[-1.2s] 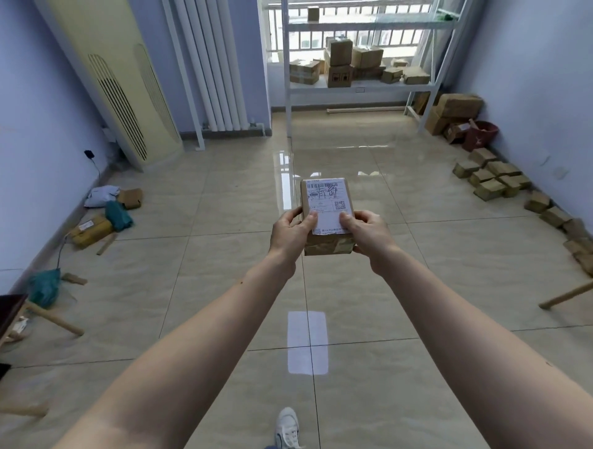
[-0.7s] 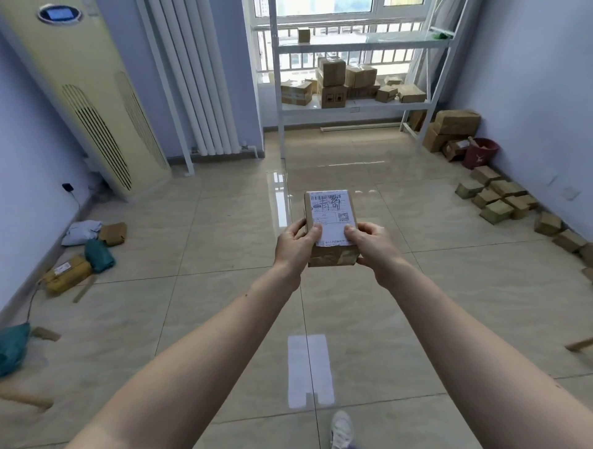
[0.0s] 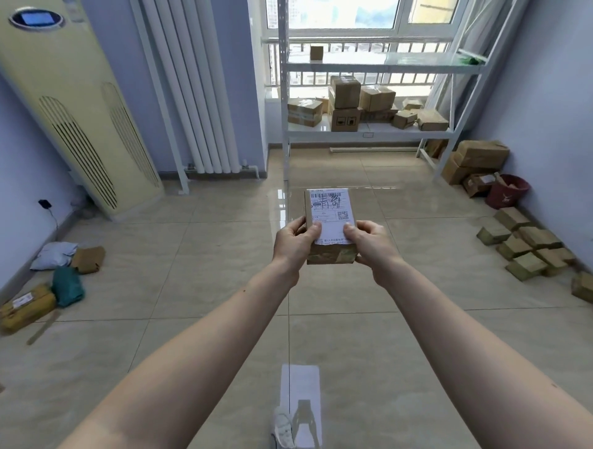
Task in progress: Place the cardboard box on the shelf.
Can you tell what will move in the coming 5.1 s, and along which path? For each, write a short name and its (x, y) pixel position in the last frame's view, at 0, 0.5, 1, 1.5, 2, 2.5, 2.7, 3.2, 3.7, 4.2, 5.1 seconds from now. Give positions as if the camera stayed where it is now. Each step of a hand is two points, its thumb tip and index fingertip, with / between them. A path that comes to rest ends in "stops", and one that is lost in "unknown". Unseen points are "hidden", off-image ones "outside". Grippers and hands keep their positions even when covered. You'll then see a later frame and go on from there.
small cardboard box with white shipping label: (331, 226) (321, 150) (329, 110) (322, 81) (318, 63) (322, 40) (322, 28) outside outside outside outside
left hand: (320, 224)/(319, 218) (314, 148)/(314, 141) (326, 109)/(326, 103) (320, 84)/(319, 75) (316, 66)/(315, 60) (321, 44)/(318, 39) (320, 34)/(315, 28) (320, 4)/outside outside outside outside
right hand: (345, 225)/(342, 225) (331, 149)/(330, 152) (338, 109)/(338, 112) (328, 81)/(332, 85) (323, 63)/(328, 64) (326, 39)/(330, 40) (326, 27)/(329, 28) outside outside outside outside

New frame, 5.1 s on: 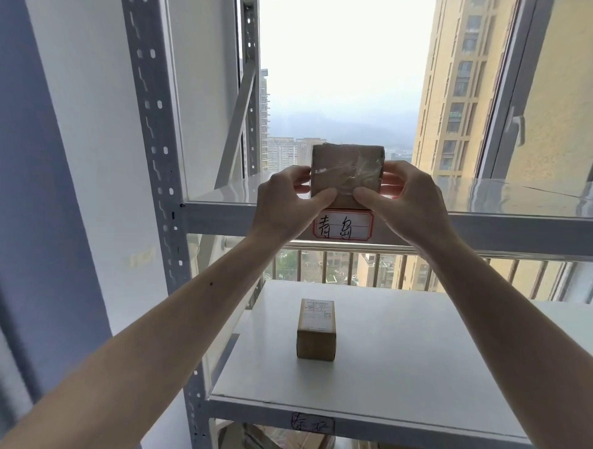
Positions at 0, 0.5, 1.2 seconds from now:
left hand: (334, 189)/(321, 172) (331, 185)/(316, 181) (329, 183)/(312, 180)
right hand: (353, 190)/(366, 168) (347, 185)/(360, 176) (342, 181)/(359, 175)

